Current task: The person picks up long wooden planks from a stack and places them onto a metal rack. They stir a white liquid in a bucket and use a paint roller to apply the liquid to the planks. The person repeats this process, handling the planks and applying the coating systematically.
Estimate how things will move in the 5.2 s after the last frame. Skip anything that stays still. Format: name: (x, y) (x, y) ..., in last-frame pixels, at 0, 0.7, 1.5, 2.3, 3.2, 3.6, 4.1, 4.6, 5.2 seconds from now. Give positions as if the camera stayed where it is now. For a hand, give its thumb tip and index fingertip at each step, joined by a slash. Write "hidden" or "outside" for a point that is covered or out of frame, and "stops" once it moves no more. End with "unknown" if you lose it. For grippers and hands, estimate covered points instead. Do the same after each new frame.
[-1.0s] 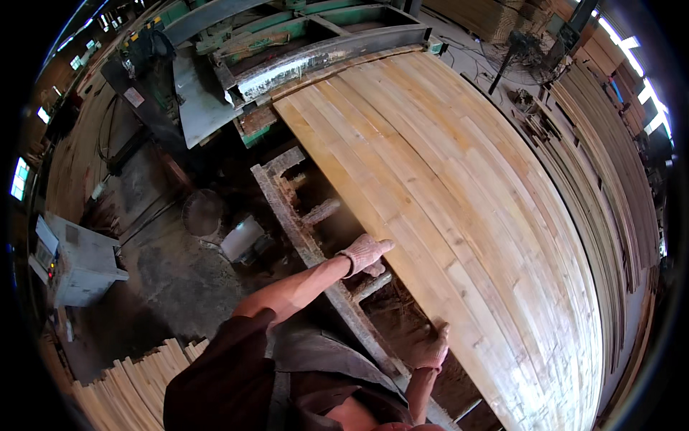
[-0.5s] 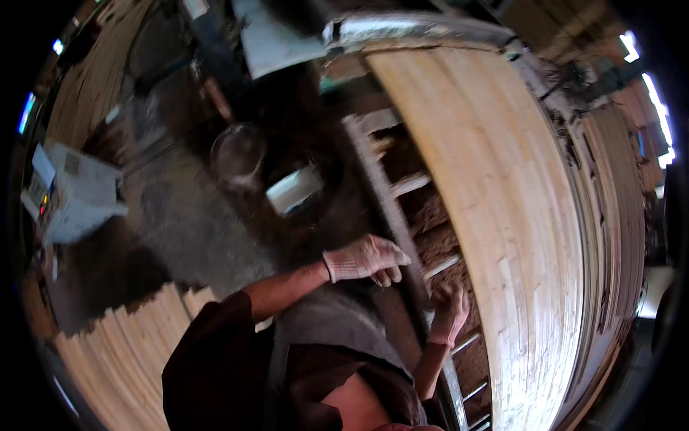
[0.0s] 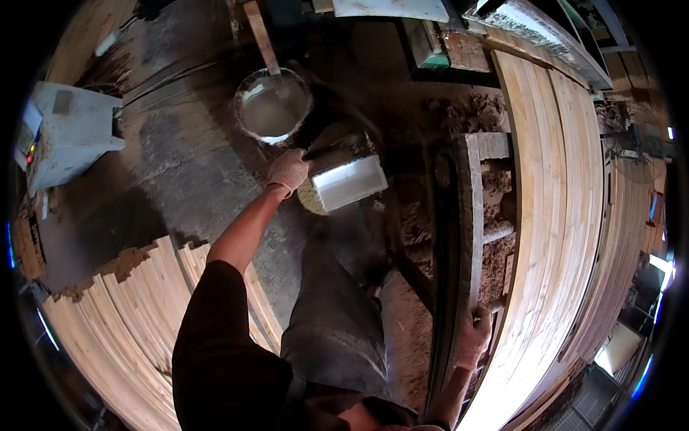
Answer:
metal putty knife with dark handle: (326, 152) (397, 134) (573, 123) (556, 77) (574, 104) (573, 91) (543, 99) (537, 118) (363, 202)
left hand: (310, 161)/(304, 158) (384, 193)/(370, 185) (487, 179)/(487, 178) (479, 183)/(482, 176) (476, 181)/(481, 173) (476, 185)/(483, 168) (484, 182)/(489, 173) (500, 194)/(499, 184) (379, 216)/(375, 215)
right hand: (467, 313)/(475, 307) (455, 256)/(458, 235) (576, 134)/(570, 140) (559, 90)/(555, 99) (575, 115)/(572, 122) (575, 102)/(570, 107) (551, 116)/(545, 123) (555, 147)/(544, 144) (380, 228)/(382, 212)

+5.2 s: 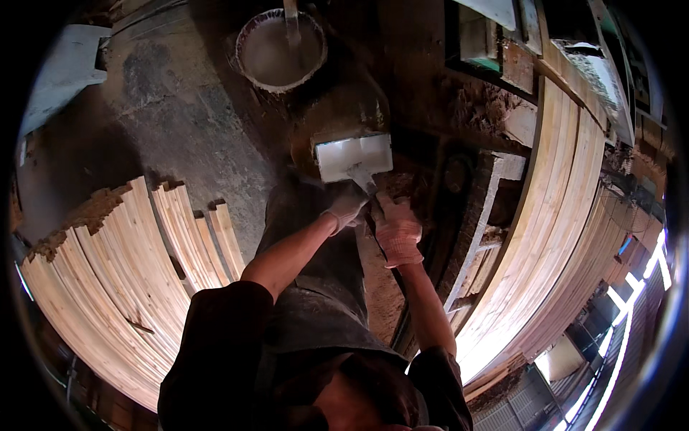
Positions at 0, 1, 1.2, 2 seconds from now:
metal putty knife with dark handle: (365, 182) (346, 104) hidden hidden
left hand: (374, 195)/(369, 191) (337, 118)/(321, 108) (344, 122)/(335, 108) (372, 44)/(379, 1)
right hand: (377, 213)/(382, 197) (526, 62)/(537, 59) (514, 47)/(517, 57) (512, 98)/(525, 87)

